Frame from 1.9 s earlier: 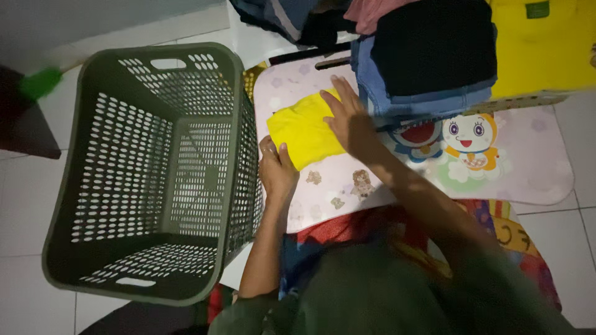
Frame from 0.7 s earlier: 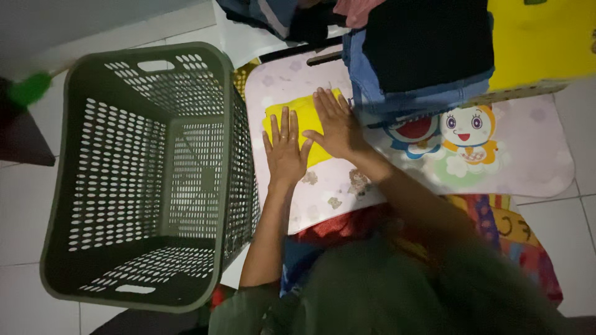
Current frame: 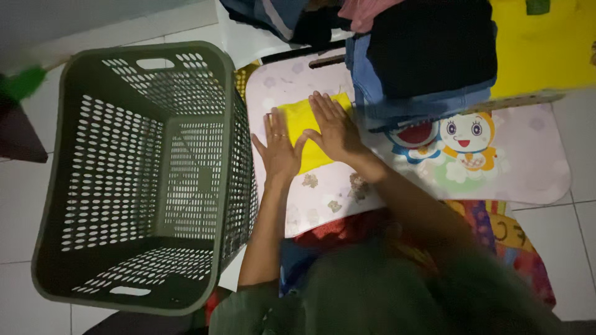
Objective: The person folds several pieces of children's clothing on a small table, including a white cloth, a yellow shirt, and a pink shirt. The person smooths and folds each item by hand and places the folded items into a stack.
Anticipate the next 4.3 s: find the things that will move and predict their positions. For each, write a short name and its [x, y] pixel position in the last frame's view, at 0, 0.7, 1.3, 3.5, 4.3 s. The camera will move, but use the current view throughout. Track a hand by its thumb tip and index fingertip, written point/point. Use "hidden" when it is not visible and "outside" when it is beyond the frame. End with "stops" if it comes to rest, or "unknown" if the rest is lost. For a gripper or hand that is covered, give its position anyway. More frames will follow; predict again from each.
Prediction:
small folded yellow garment: [308, 132] [308, 132] [308, 132] outside [554, 12]
left hand: [304, 135]/[279, 112] [271, 116]/[268, 116] [319, 170]/[293, 127] outside [458, 16]/outside
right hand: [308, 133]/[313, 99] [306, 140]/[311, 100] [321, 166]/[317, 122] outside [457, 0]/outside

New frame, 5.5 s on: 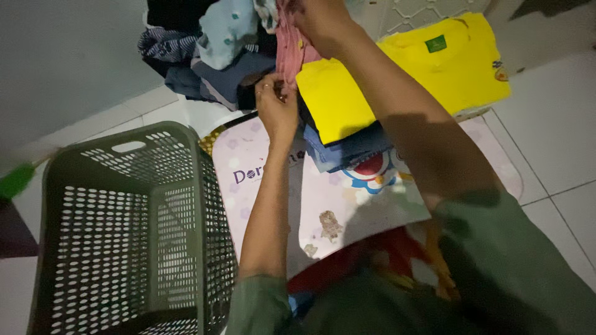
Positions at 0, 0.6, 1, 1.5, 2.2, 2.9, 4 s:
pink shirt: [296, 45] [271, 40] [193, 93] [239, 169] [243, 221] [247, 220] [260, 217]
left hand: [290, 86]/[281, 78] [183, 5]/[179, 4] [47, 140]/[25, 143] [41, 115]/[64, 126] [171, 215]/[173, 212] [274, 210]/[262, 190] [288, 274]/[265, 240]

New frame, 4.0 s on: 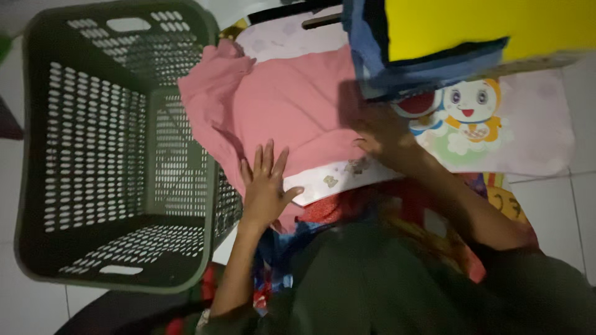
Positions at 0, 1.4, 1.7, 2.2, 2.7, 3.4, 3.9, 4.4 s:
pink shirt: [284, 121] [303, 139] [304, 132] [301, 121] [301, 121] [301, 121] [298, 120] [292, 116]
left hand: [302, 189]/[283, 148] [250, 196]/[229, 178] [290, 151]/[268, 124] [297, 107]/[276, 75] [293, 140]/[271, 106] [244, 170]/[250, 166] [251, 178]/[235, 159] [242, 176]/[219, 155]
right hand: [357, 143]/[352, 124] [420, 151]/[410, 136] [350, 142]/[347, 119] [310, 115]/[315, 71] [329, 141]/[329, 98] [350, 165]/[345, 123] [325, 156]/[317, 124] [219, 115]/[192, 114]

